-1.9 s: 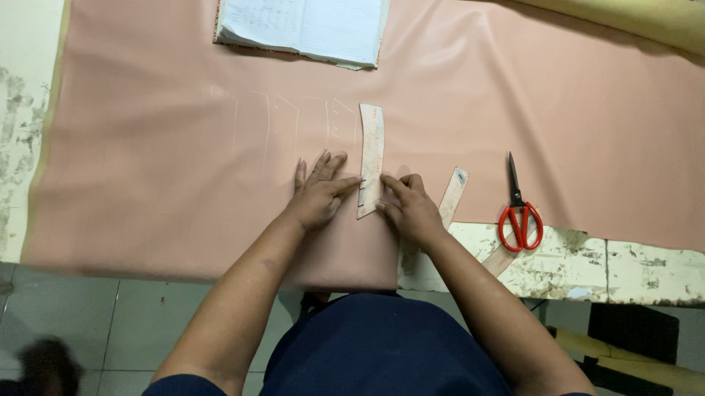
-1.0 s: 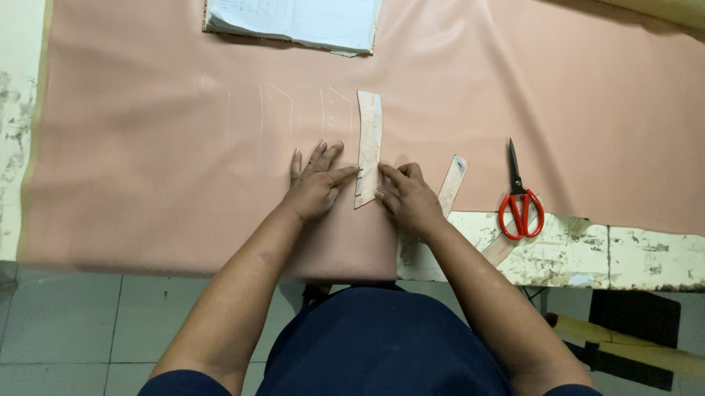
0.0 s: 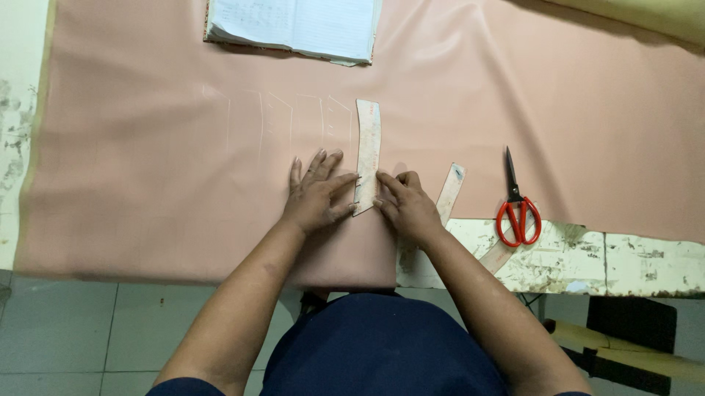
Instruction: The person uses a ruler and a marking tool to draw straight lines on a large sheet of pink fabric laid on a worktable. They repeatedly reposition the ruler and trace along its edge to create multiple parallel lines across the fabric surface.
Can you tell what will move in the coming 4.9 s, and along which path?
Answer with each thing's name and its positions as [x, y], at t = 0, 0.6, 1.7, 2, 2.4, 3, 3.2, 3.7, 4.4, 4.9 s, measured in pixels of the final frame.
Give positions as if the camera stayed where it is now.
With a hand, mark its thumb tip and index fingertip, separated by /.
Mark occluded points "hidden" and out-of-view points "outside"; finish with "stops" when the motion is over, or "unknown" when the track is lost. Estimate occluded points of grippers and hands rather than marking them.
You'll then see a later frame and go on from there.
curved cream template ruler with notches: [368, 156] [368, 156] [370, 155] [373, 143] [376, 142] [376, 156] stops
small thin marking tool: hidden hidden [378, 141] [360, 172] [363, 176] [363, 110] [363, 109] [385, 120] [382, 210] [363, 212]
left hand: [356, 210]/[358, 175] [352, 203]/[358, 175] [381, 209]/[368, 178] [383, 214]/[375, 186] [386, 208]/[377, 192] [384, 200]/[383, 200] [383, 200]/[380, 199] [369, 197]/[373, 174] [367, 200]/[368, 165] [367, 187]/[370, 168]
right hand: [376, 202]/[380, 173] [377, 203]/[380, 174] [383, 148]/[385, 147] [357, 165]/[364, 164] [360, 167]/[366, 170] [364, 103]/[366, 103] [365, 101]/[369, 102] [388, 120]/[391, 120] [386, 213]/[387, 209] [367, 215]/[370, 210]

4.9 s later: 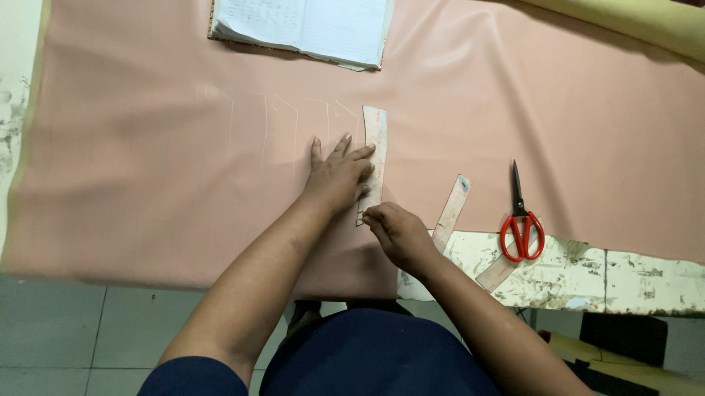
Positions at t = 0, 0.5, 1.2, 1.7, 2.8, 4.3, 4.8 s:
curved cream template ruler with notches: [376, 164] [375, 164] [375, 163] [378, 161] [370, 160] [401, 166] [406, 166]
small thin marking tool: [362, 218] [368, 199] [371, 191] [370, 183] hidden hidden hidden
left hand: [367, 192]/[371, 172] [363, 177]/[372, 174] [366, 173]/[372, 176] [370, 173]/[372, 175] [360, 188]/[354, 174] [353, 187]/[365, 165] [332, 162]/[333, 154]
right hand: [367, 221]/[370, 216] [372, 202]/[375, 197] [374, 191]/[379, 187] [373, 183]/[378, 179] [422, 226]/[423, 206] [382, 190]/[388, 170] [455, 247]/[449, 232]

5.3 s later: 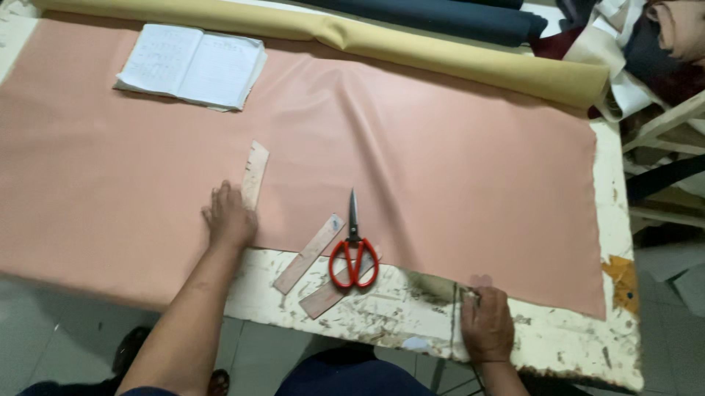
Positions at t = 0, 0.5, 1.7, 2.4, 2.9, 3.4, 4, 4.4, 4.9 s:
curved cream template ruler with notches: [253, 179] [253, 179] [259, 189] [265, 191] [259, 191] stops
large pink fabric sheet: [286, 160] [286, 171] [303, 176] stops
left hand: [255, 206]/[236, 181] [357, 259]/[338, 230] [271, 224]/[265, 197] [281, 211]/[288, 193] [283, 218]/[299, 209] [288, 216]/[300, 208] [284, 218]/[298, 212] [292, 232]/[297, 203] [291, 235]/[295, 204]
right hand: [467, 300]/[478, 290] [544, 249]/[574, 247] [349, 246]/[348, 226] [311, 240]/[319, 207] [308, 241]/[321, 211] [307, 244]/[320, 211] stops

